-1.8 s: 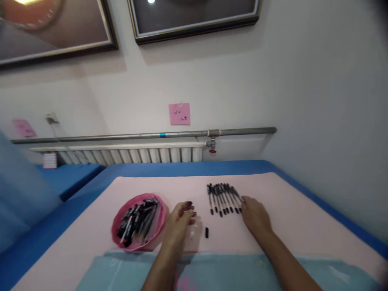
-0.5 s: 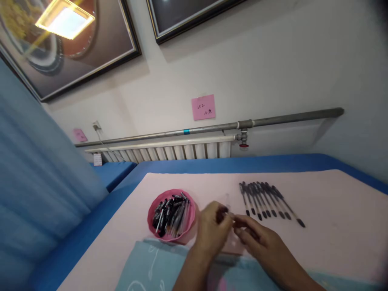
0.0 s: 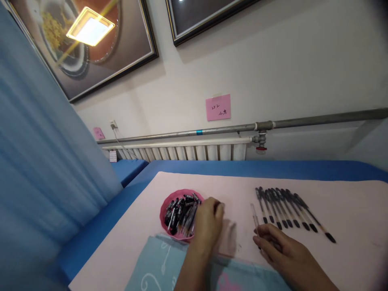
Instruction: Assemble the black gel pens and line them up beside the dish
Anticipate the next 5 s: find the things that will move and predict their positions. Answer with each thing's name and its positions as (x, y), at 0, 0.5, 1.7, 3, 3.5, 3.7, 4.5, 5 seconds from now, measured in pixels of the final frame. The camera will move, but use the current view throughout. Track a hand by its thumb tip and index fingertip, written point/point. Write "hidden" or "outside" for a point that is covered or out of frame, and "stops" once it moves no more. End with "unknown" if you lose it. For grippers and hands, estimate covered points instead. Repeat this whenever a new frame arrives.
clear pen barrel: (256, 224) (255, 223) (270, 222) (244, 233) (243, 238) (244, 238) (245, 241) (245, 238)
black ink refill: hidden hidden (225, 220) (214, 201) (216, 204) (217, 205) (217, 206) (219, 203)
black pen grip: hidden hidden (225, 212) (204, 193) (206, 194) (206, 194) (208, 195) (217, 200)
left hand: (219, 205)/(221, 208) (185, 209)/(186, 207) (227, 213)/(224, 217) (211, 196)/(207, 194) (212, 196)/(207, 195) (212, 197)/(208, 195) (214, 197)/(210, 196) (224, 203)/(218, 200)
right hand: (252, 235)/(254, 240) (254, 236)/(257, 241) (264, 224)/(267, 237) (254, 251)/(254, 258) (253, 254)/(256, 262) (253, 254)/(255, 261) (255, 255)/(261, 262) (257, 251)/(263, 259)

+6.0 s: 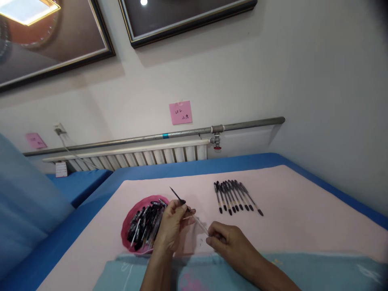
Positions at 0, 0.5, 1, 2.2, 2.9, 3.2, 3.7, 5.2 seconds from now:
pink plastic dish: (145, 225) (145, 225) (145, 225) (145, 225) (145, 225) (145, 225) (145, 225) (161, 219)
clear pen barrel: (203, 227) (211, 220) (234, 207) (218, 220) (206, 227) (207, 226) (212, 226) (213, 226)
black ink refill: (184, 205) (209, 212) (234, 200) (215, 213) (202, 220) (203, 222) hidden hidden
black pen grip: (182, 202) (191, 207) (172, 203) (196, 208) (189, 203) (193, 205) (202, 210) (205, 210)
left hand: (189, 203)/(184, 204) (197, 209)/(195, 210) (178, 204)/(177, 206) (201, 211)/(201, 213) (192, 203)/(190, 204) (197, 205)/(195, 206) (205, 211)/(203, 214) (149, 211)/(147, 211)
right hand: (209, 238)/(213, 243) (211, 225)/(214, 235) (230, 208)/(230, 208) (218, 225)/(220, 226) (213, 239)/(215, 244) (212, 238)/(214, 243) (211, 232)/(212, 236) (212, 228)/(215, 233)

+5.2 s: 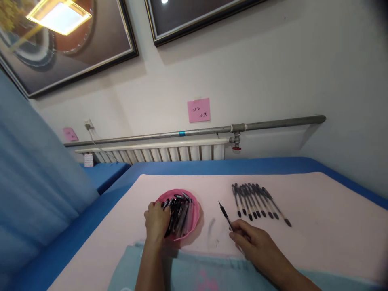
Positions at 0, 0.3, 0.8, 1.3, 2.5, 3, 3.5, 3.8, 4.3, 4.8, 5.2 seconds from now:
pink plastic dish: (177, 215) (197, 215) (200, 215) (201, 215) (202, 214) (201, 217) stops
clear pen barrel: (233, 230) (232, 228) (228, 226) (229, 227) (228, 228) (228, 228) (226, 226) (226, 226) (225, 227) (224, 228) (237, 224)
black pen grip: (224, 212) (223, 212) (222, 212) (222, 213) (221, 215) (220, 215) (220, 213) (220, 214) (219, 214) (219, 215) (233, 204)
left hand: (165, 205)/(163, 206) (175, 206)/(175, 205) (183, 214)/(189, 214) (192, 219)/(194, 215) (193, 232)/(196, 237) (191, 237)/(195, 239) unknown
right hand: (231, 232)/(235, 237) (229, 231)/(231, 236) (229, 231)/(227, 234) (230, 232)/(228, 235) (229, 234)/(231, 240) (230, 234)/(234, 240) (228, 235)/(232, 239) (228, 234)/(233, 239) (227, 234)/(232, 239) (227, 235)/(232, 240) (235, 226)/(239, 233)

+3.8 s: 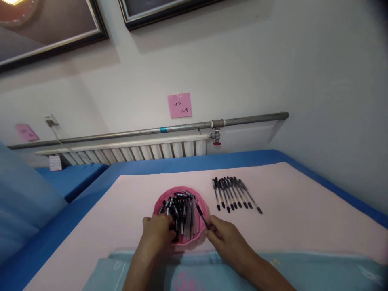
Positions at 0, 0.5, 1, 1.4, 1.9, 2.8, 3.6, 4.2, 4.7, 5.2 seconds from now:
clear pen barrel: (205, 221) (204, 223) (204, 223) (214, 219) (233, 214) (230, 210) (225, 213) (228, 210) (236, 208) (234, 208)
black pen grip: (199, 210) (198, 210) (198, 211) (211, 199) (253, 213) (249, 207) (244, 208) (239, 200) (247, 196) (244, 196)
black pen end plug: hidden hidden (186, 214) (189, 211) (199, 215) (207, 216) (207, 218) (211, 222) (223, 221) (221, 224)
left hand: (168, 232)/(173, 232) (171, 233)/(172, 237) (191, 219)/(186, 214) (192, 214)/(192, 210) (201, 214)/(195, 212) (213, 217)/(208, 213) (212, 216)/(209, 225) (217, 220)/(219, 231) (158, 205)/(164, 204) (163, 214)/(170, 217)
right hand: (207, 229)/(211, 234) (206, 230)/(210, 234) (206, 230)/(210, 235) (212, 221)/(216, 228) (223, 214)/(220, 214) (224, 207)/(224, 214) (221, 210)/(222, 217) (220, 208)/(223, 210) (228, 202)/(231, 205) (225, 204)/(229, 210)

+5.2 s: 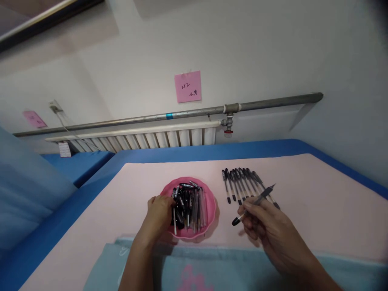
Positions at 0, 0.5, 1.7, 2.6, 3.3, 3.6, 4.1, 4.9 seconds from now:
clear pen barrel: (252, 205) (252, 206) (249, 210) (245, 211) (226, 223) (226, 224) (225, 225) (220, 219)
black pen grip: (267, 192) (266, 192) (263, 193) (259, 195) (213, 213) (213, 213) (210, 216) (207, 206)
left hand: (169, 205)/(177, 208) (180, 214)/(175, 212) (171, 214)/(176, 214) (170, 205)/(173, 204) (200, 204)/(201, 200) (200, 204)/(201, 201) (205, 205)/(204, 202) (205, 197)/(200, 198)
right hand: (242, 200)/(245, 206) (241, 201)/(244, 209) (241, 205)/(243, 211) (237, 207)/(238, 213) (224, 225)/(211, 215) (224, 225)/(211, 216) (225, 229)/(214, 217) (221, 226)/(219, 225)

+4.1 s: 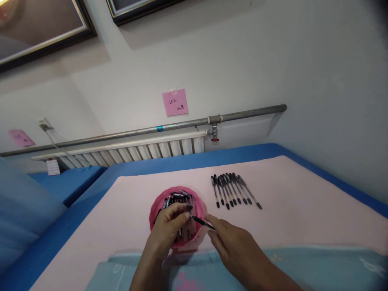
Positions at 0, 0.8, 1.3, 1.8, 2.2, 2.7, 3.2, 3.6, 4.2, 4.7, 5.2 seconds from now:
clear pen barrel: (212, 228) (206, 222) (205, 221) (205, 223) (205, 222) (200, 224) (206, 223) (207, 229) (203, 232) (195, 233) (197, 230)
black pen grip: (199, 221) (195, 211) (193, 210) (192, 210) (192, 210) (190, 211) (196, 202) (204, 209) (200, 214) (186, 217) (188, 218)
black pen end plug: hidden hidden hidden hidden hidden hidden (216, 246) (211, 254) (207, 257) (211, 261) hidden
small pen tip cone: (189, 209) (189, 206) (187, 204) (187, 204) (187, 204) (185, 205) (193, 194) (203, 200) (198, 206) (182, 209) hidden
clear pen cap with black clip: hidden hidden hidden hidden hidden hidden hidden hidden hidden (175, 202) (182, 210)
left hand: (191, 210)/(191, 208) (191, 202)/(188, 204) (188, 201)/(186, 203) (188, 202)/(186, 204) (188, 201)/(186, 203) (187, 200)/(185, 205) (161, 196)/(160, 197) (160, 202)/(161, 203) (171, 219)/(179, 211) (177, 199)/(176, 200) (186, 204)/(182, 208)
right hand: (212, 231)/(202, 221) (208, 229)/(206, 228) (209, 226)/(206, 230) (207, 227)/(206, 230) (207, 227)/(208, 232) (203, 230)/(207, 240) (205, 220)/(213, 233) (208, 238)/(209, 234) (206, 244)/(204, 237) (197, 240)/(196, 242) (198, 238)/(196, 240)

